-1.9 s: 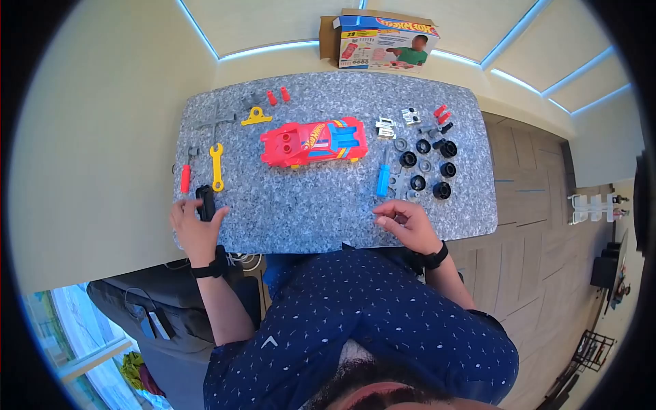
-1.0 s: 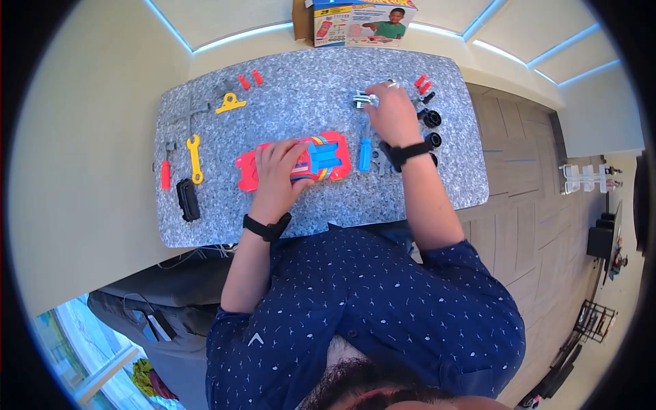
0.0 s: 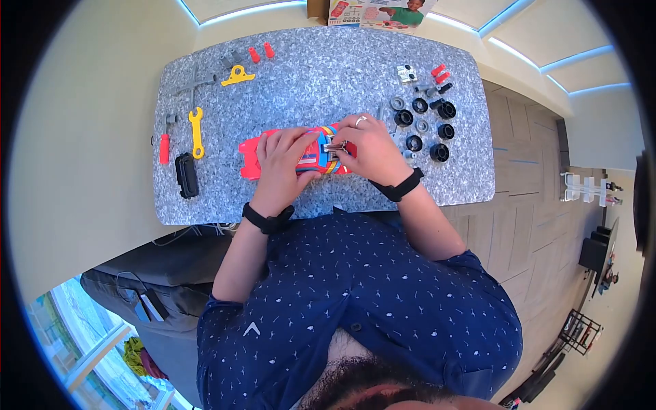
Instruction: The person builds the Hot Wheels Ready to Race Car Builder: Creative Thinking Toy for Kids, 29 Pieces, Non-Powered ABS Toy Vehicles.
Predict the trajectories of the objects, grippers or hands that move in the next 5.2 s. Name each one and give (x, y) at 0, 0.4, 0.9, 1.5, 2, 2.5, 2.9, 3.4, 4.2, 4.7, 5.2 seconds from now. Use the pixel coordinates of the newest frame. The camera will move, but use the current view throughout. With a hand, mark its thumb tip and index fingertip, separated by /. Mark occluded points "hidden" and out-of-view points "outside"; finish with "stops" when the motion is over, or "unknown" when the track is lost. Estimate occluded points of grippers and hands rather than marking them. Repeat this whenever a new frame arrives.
red toy car body with yellow underside: (299, 153) (298, 153) (309, 154) (307, 156) (302, 173) (302, 173) (312, 155) (324, 153) stops
chrome twin-pipe piece: (334, 148) (335, 149) (352, 155) stops
chrome engine block with two holes: (407, 74) (407, 74) (407, 74) (393, 77) (311, 153) (293, 157) (278, 159) (292, 156) stops
red plastic screw: (442, 77) (442, 77) (442, 77) (442, 77) (442, 77) (442, 77) (442, 77) (442, 77) (440, 79) (371, 130) (280, 146)
left hand: (317, 175)/(318, 134) (316, 175)/(324, 142) (324, 176)/(333, 147) (326, 176)/(323, 134) (296, 153)/(302, 129) (289, 175)/(292, 137) (277, 176)/(280, 137) (287, 187)/(290, 136) (272, 194)/(254, 142) (307, 177)/(308, 147) (282, 154)/(281, 135)
right hand: (339, 151)/(337, 144) (340, 154)/(337, 143) (418, 85)/(414, 68) (397, 81)/(394, 69) (312, 167)/(316, 135) (317, 169)/(319, 161) (376, 153)/(375, 145) (431, 144)/(438, 133) (430, 85)/(438, 77) (367, 147)/(369, 119) (379, 143)/(378, 126)

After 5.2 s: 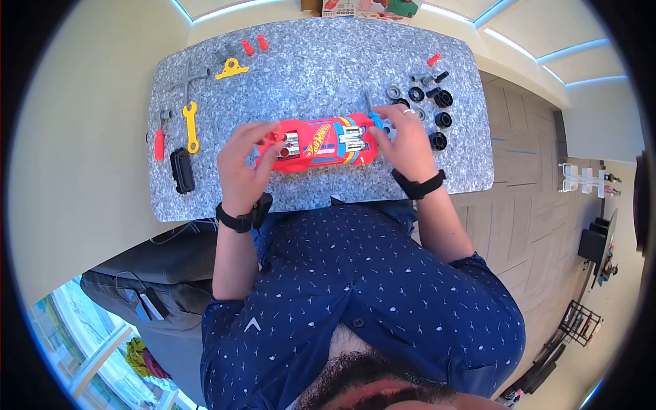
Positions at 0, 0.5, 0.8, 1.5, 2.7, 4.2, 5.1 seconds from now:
red plastic screw: (434, 59) (434, 59) (434, 59) hidden (281, 153) stops
blue-handled screwdriver: (376, 120) (377, 122) (387, 105) (258, 167) (258, 163) (271, 123) (274, 122)
left hand: (278, 145)/(276, 125) (282, 140)/(279, 125) (285, 146)/(281, 128) (264, 160)/(263, 141) (281, 158)/(273, 145) (273, 137)/(268, 117) (275, 136)/(265, 105)
right hand: (376, 132)/(375, 114) (381, 138)/(381, 121) (392, 119)/(394, 101) (395, 77)/(398, 56) (320, 151)/(319, 144) (287, 118)/(262, 107) (266, 135)/(258, 112)

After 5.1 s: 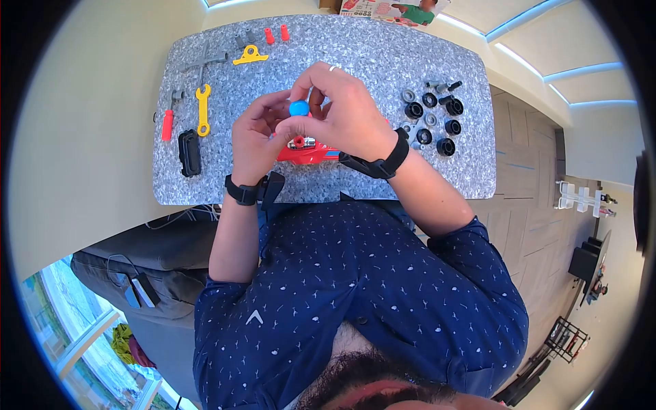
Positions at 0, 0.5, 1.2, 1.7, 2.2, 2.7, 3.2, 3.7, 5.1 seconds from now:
blue-handled screwdriver: (299, 110) (296, 107) (295, 122) (297, 124) (303, 123) (298, 124) (297, 125) (285, 126) (303, 111)
left hand: (296, 124)/(289, 93) (298, 124)/(288, 87) (298, 138)/(289, 106) (297, 146)/(287, 110) (301, 138)/(284, 90) (300, 140)/(283, 92) (301, 139)/(281, 90) (295, 143)/(287, 99) (306, 154)/(300, 124)
right hand: (292, 121)/(286, 97) (287, 127)/(286, 103) (295, 132)/(281, 112) (292, 145)/(290, 121) (290, 138)/(292, 112) (289, 149)/(288, 119) (295, 144)/(294, 114) (295, 143)/(281, 115) (294, 126)/(292, 99)

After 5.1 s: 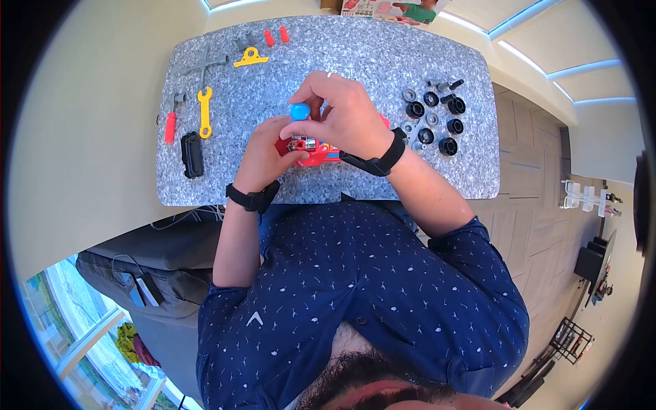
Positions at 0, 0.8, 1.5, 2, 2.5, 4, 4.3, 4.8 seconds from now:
red toy car body with yellow underside: (326, 149) (326, 150) (333, 139) (340, 137) (343, 137) (368, 149) (359, 158) (358, 163)
blue-handled screwdriver: (299, 113) (286, 109) (413, 89) (465, 142) (434, 155) (408, 145) (401, 146) (394, 127)
gray bumper plate with ring: hidden hidden (411, 133) (411, 133) (411, 133) (384, 89) (364, 97) (354, 110)
left hand: (306, 155)/(299, 126) (305, 155)/(300, 127) (304, 158)/(306, 119) (330, 166)/(341, 126) (323, 168)/(345, 125) (344, 145)/(347, 98) (331, 139)/(340, 105) (350, 134)/(353, 112)
right hand: (291, 128)/(289, 101) (290, 124)/(280, 100) (422, 89)/(425, 59) (451, 138)/(454, 128) (421, 153)/(426, 140) (392, 124)/(385, 118) (382, 132)/(375, 131) (372, 127)/(356, 112)

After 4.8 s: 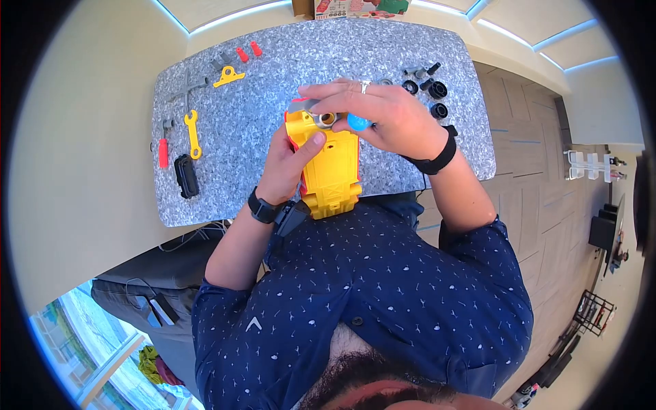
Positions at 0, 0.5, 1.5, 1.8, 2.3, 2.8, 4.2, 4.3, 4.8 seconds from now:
red toy car body with yellow underside: (326, 162) (307, 153) (304, 156) (313, 154) (316, 160) (317, 161) (277, 125) (279, 125) (283, 126)
blue-handled screwdriver: (359, 121) (445, 90) (395, 148) (387, 140) (351, 158) (357, 155) (348, 147) (348, 149) (347, 152)
gray bumper plate with ring: (320, 111) (294, 109) (288, 114) (300, 110) (304, 115) (307, 116) (293, 121) stops
gray wide-head screw: (402, 137) (402, 137) (387, 144) (354, 130) (315, 133) (316, 133) (298, 129) stops
left hand: (320, 135)/(323, 113) (297, 133)/(299, 117) (292, 134)/(294, 120) (302, 131)/(304, 117) (308, 141)/(305, 123) (307, 139)/(307, 124) (309, 148)/(262, 104) (312, 149)/(264, 104) (313, 150)/(267, 105)
right hand: (338, 124)/(317, 112) (413, 82)/(412, 65) (383, 156)/(387, 143) (347, 145)/(361, 133) (318, 149)/(322, 141) (329, 139)/(326, 129) (343, 154)/(344, 131) (343, 154)/(342, 135) (332, 166)/(332, 139)

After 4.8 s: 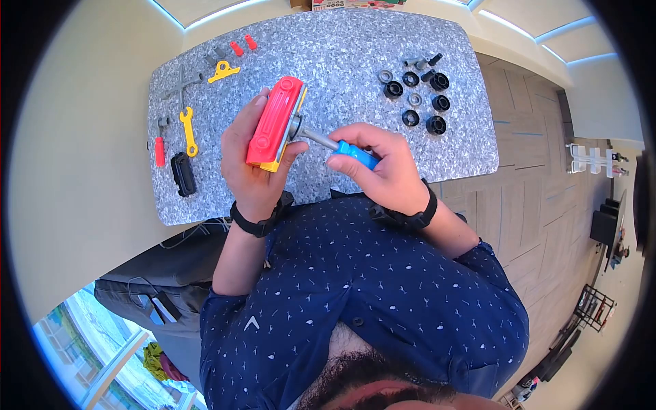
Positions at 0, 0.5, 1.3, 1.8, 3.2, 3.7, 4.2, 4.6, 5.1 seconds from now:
red toy car body with yellow underside: (277, 123) (282, 125) (305, 126) (290, 132) (304, 132) (315, 136) (316, 155) (295, 148) (294, 148)
chrome twin-pipe piece: hidden hidden hidden (324, 117) (329, 111) (334, 108) hidden hidden hidden
chrome engine block with two holes: hidden hidden hidden (251, 136) (267, 144) (286, 157) (278, 171) (252, 160) (252, 161)
red plastic screw: hidden hidden hidden (246, 127) (260, 140) (276, 153) hidden hidden hidden
red plastic screw: hidden hidden hidden (247, 138) (265, 150) (285, 163) hidden hidden hidden
blue-handled screwdriver: (344, 150) (341, 159) (358, 153) (417, 136) (454, 101) (406, 124) (390, 139) (420, 95) (416, 85)
gray bumper plate with ring: (292, 120) (299, 124) (326, 126) hidden hidden hidden hidden hidden hidden
gray wide-head screw: (296, 127) (301, 131) (326, 134) hidden hidden hidden hidden hidden hidden
black toy wheel: (441, 102) (441, 102) (441, 102) (441, 102) (443, 96) (381, 115) (364, 122) (340, 124) (338, 124)
left hand: (309, 148)/(260, 102) (312, 149)/(268, 102) (300, 143)/(296, 101) (316, 134)/(327, 113) (271, 174)/(263, 129) (295, 185)/(279, 131) (284, 195)/(290, 160) (251, 178)/(257, 150) (252, 180)/(257, 149)
right hand: (329, 164)/(328, 136) (330, 162)/(325, 146) (338, 163)/(332, 152) (401, 137)/(404, 131) (440, 105)/(444, 84) (377, 132)/(381, 111) (360, 142)/(363, 113) (404, 104)/(414, 86) (411, 96)/(415, 88)

